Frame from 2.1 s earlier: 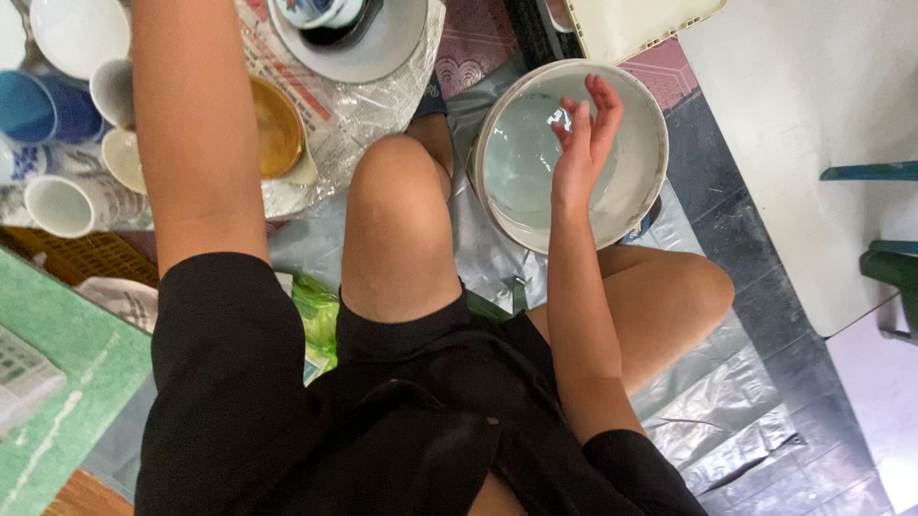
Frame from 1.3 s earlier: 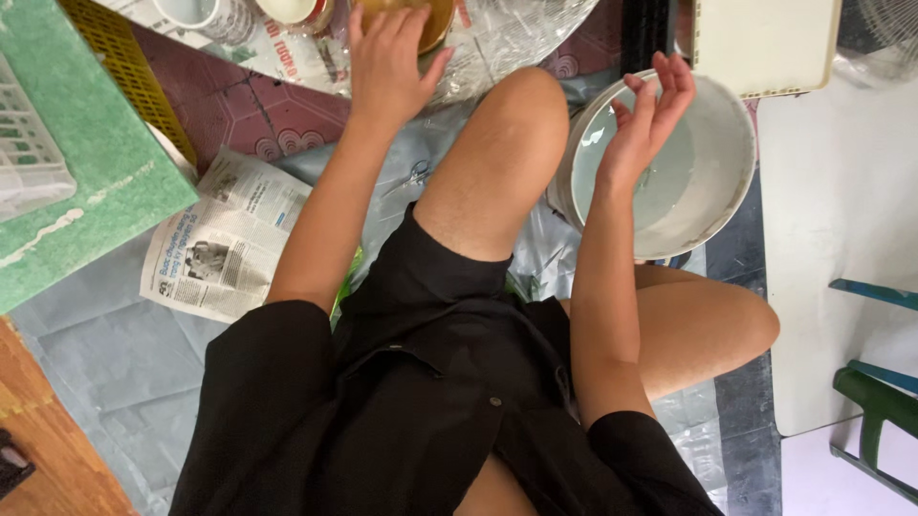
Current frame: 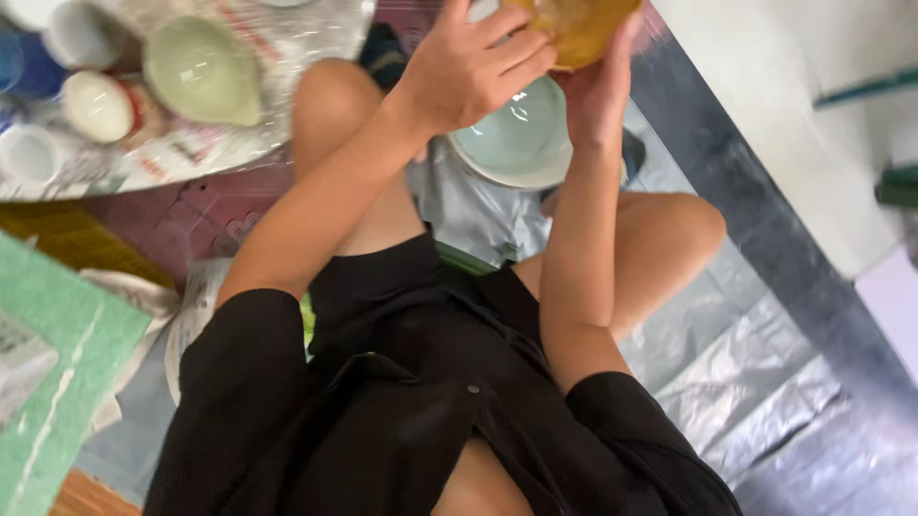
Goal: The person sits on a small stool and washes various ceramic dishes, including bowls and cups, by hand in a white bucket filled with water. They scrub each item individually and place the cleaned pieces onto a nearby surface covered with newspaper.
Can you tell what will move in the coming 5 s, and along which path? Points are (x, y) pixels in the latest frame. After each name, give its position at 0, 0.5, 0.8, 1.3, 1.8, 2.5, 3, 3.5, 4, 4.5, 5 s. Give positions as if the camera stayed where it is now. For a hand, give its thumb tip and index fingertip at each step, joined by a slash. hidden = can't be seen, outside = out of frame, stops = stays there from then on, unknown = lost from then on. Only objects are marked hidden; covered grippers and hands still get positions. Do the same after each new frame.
amber ceramic bowl: (577, 22) (573, 48) (549, 70) (549, 72) (512, 89) (528, 91) (532, 70) (542, 66) (513, 91) (523, 85) (530, 92)
left hand: (521, 70)/(536, 49) (539, 9)/outside (529, 63)/(527, 54) (512, 88)/(504, 50) (505, 94)/(486, 59) (511, 94)/(510, 63) (512, 83)/(518, 34) (511, 91)/(515, 32) (505, 95)/(489, 50) (502, 76)/(501, 61) (515, 72)/(514, 68)
right hand: (633, 29)/outside (605, 42)/(608, 39) (574, 69)/(580, 62) (574, 76)/(574, 56) (526, 92)/(526, 86) (535, 95)/(548, 90) (555, 87)/(557, 50) (558, 85)/(562, 56) (521, 105)/(521, 91) (544, 89)/(547, 75) (544, 88)/(555, 81)

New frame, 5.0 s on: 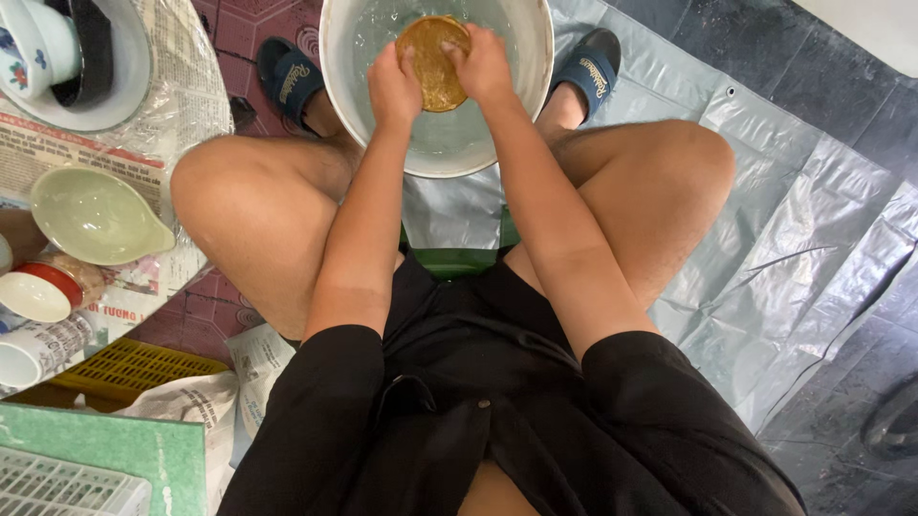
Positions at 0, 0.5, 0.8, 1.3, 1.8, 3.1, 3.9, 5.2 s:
amber ceramic bowl: (435, 63) (428, 46) (442, 8) (435, 73) (429, 58) (447, 9) (425, 59) (434, 55)
left hand: (408, 50)/(405, 45) (411, 54)/(391, 9) (411, 64)/(379, 5) (417, 71)/(380, 24) (402, 49)/(395, 46) (409, 58)/(384, 5) (410, 59)/(391, 40) (422, 65)/(402, 35)
right hand: (449, 48)/(458, 31) (461, 34)/(451, 5) (472, 16)/outside (457, 57)/(451, 35) (443, 48)/(451, 34) (476, 8)/outside (442, 53)/(444, 39) (444, 59)/(457, 33)

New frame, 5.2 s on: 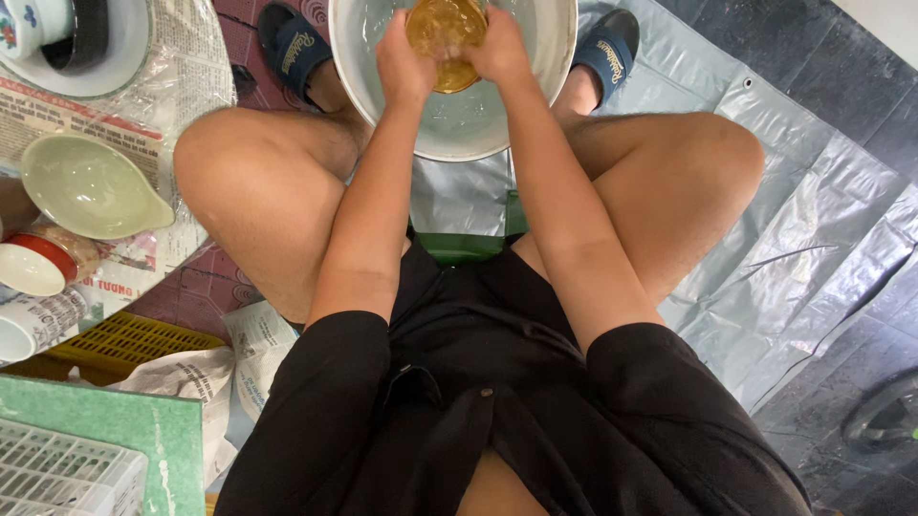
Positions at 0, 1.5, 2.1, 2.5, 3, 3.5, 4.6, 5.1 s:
amber ceramic bowl: (446, 40) hidden (438, 10) (453, 9) (449, 23) (453, 29) hidden hidden
left hand: (433, 51)/(415, 18) (398, 32)/outside (393, 21)/outside (392, 9)/outside (396, 10)/outside (410, 15)/(409, 20) outside/(30, 187) (24, 148)/(58, 145)
right hand: (457, 44)/(471, 17) (483, 3)/(488, 1) (478, 2)/outside outside outside outside/(473, 9) outside outside

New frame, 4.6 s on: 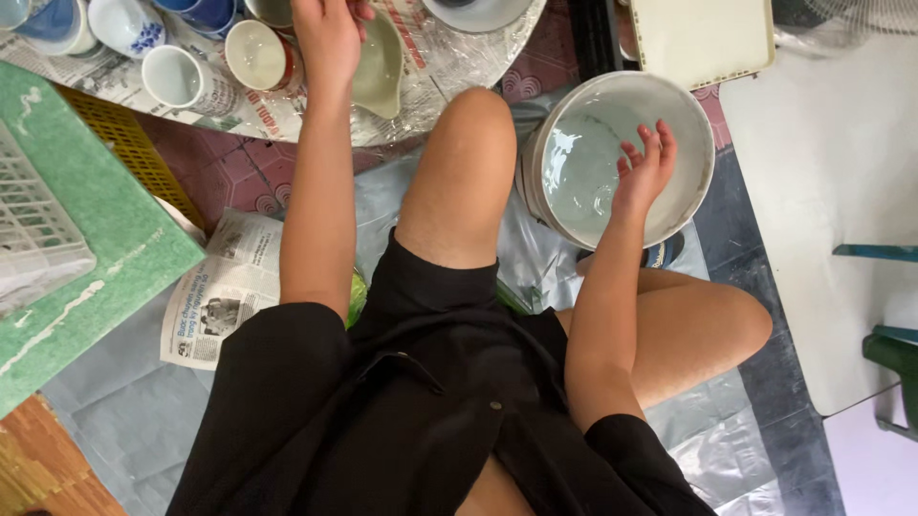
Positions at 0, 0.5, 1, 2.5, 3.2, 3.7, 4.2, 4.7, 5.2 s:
pale green spouted bowl: (370, 60) (370, 60) (370, 60) (626, 72) (618, 136) (580, 148) (593, 134) (591, 149) (621, 138)
left hand: outside outside outside (586, 133)/(615, 122) (612, 116)/(620, 87) (582, 149)/(587, 109) (583, 128)/(578, 126) (590, 139)/(581, 135) (590, 147)/(601, 107)
right hand: (656, 135)/(662, 123) (659, 107)/(665, 91) (649, 102)/(656, 87) (683, 130)/(645, 97) (640, 143)/(645, 140) (592, 159)/(596, 158) (615, 141)/(602, 158) (616, 150)/(607, 160) (624, 169)/(644, 132)

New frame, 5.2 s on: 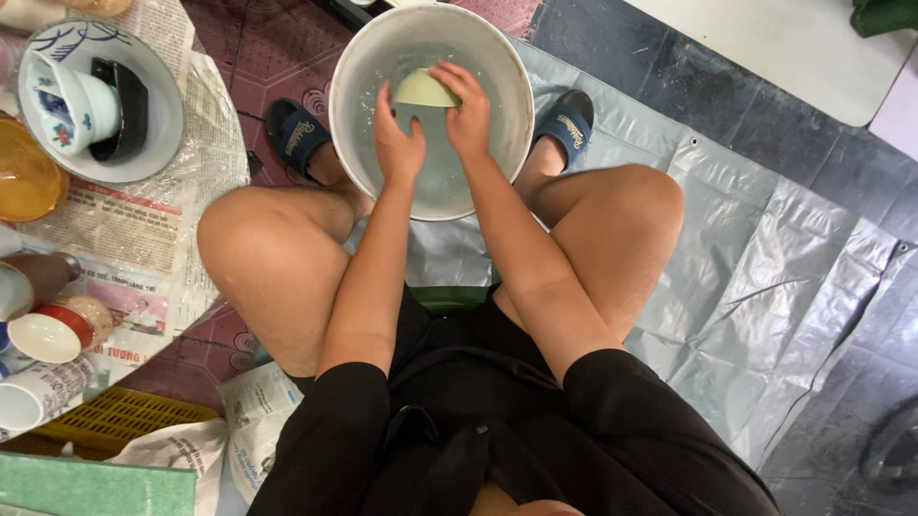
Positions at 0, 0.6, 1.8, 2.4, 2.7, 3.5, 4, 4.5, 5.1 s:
pale green spouted bowl: (426, 90) (440, 128) (429, 106) (446, 52) (447, 74) (433, 108) (432, 107) (434, 106) (452, 57)
left hand: (416, 119)/(386, 82) (428, 127)/(391, 90) (415, 113)/(393, 91) (416, 113)/(385, 75) (418, 114)/(386, 75) (415, 116)/(410, 115) (415, 116)/(410, 113) (417, 112)/(410, 104) (411, 107)/(390, 75)
right hand: (458, 110)/(433, 70) (462, 119)/(455, 102) (447, 88)/(451, 78) (474, 71)/(469, 34) (473, 84)/(470, 54) (448, 95)/(457, 90) (445, 99)/(454, 91) (446, 92)/(453, 88) (477, 71)/(477, 36)

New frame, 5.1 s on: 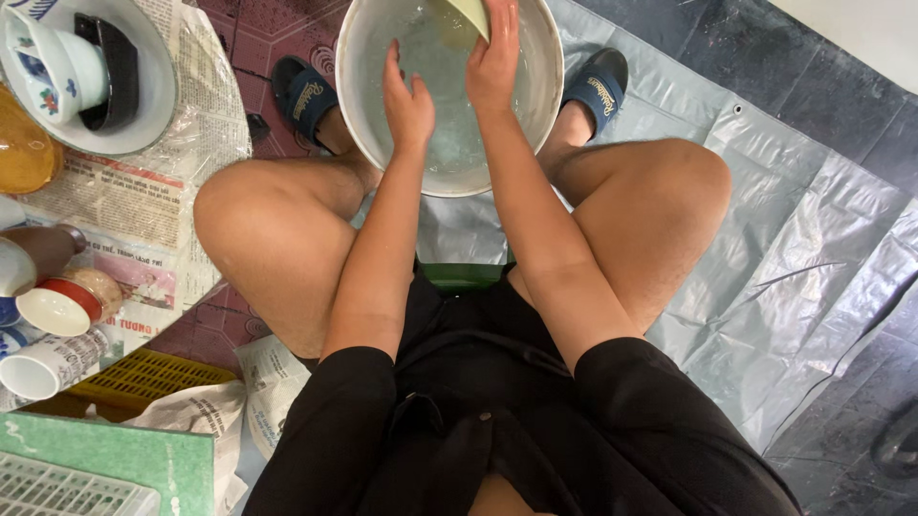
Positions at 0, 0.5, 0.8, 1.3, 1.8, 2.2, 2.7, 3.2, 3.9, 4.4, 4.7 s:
pale green spouted bowl: (460, 19) (447, 92) (429, 66) (436, 67) (438, 70) (430, 65) (442, 43) (434, 70) (424, 54) (447, 38) (448, 40)
left hand: (414, 76)/(391, 39) (416, 76)/(396, 44) (420, 82)/(382, 54) (422, 86)/(410, 71) (432, 90)/(415, 65) (418, 79)/(396, 52) (420, 90)/(392, 43) (419, 93)/(400, 63) (417, 89)/(389, 47) (402, 77)/(380, 35) (405, 69)/(387, 34)
right hand: (488, 34)/outside (466, 77)/(465, 55) (453, 68)/(455, 45) (459, 64)/(460, 43) (451, 65)/(459, 50) (457, 48)/(442, 22) (470, 48)/(454, 20) (450, 75)/(452, 58) (462, 48)/(436, 17) (486, 46)/(474, 6) (483, 31)/(475, 5)

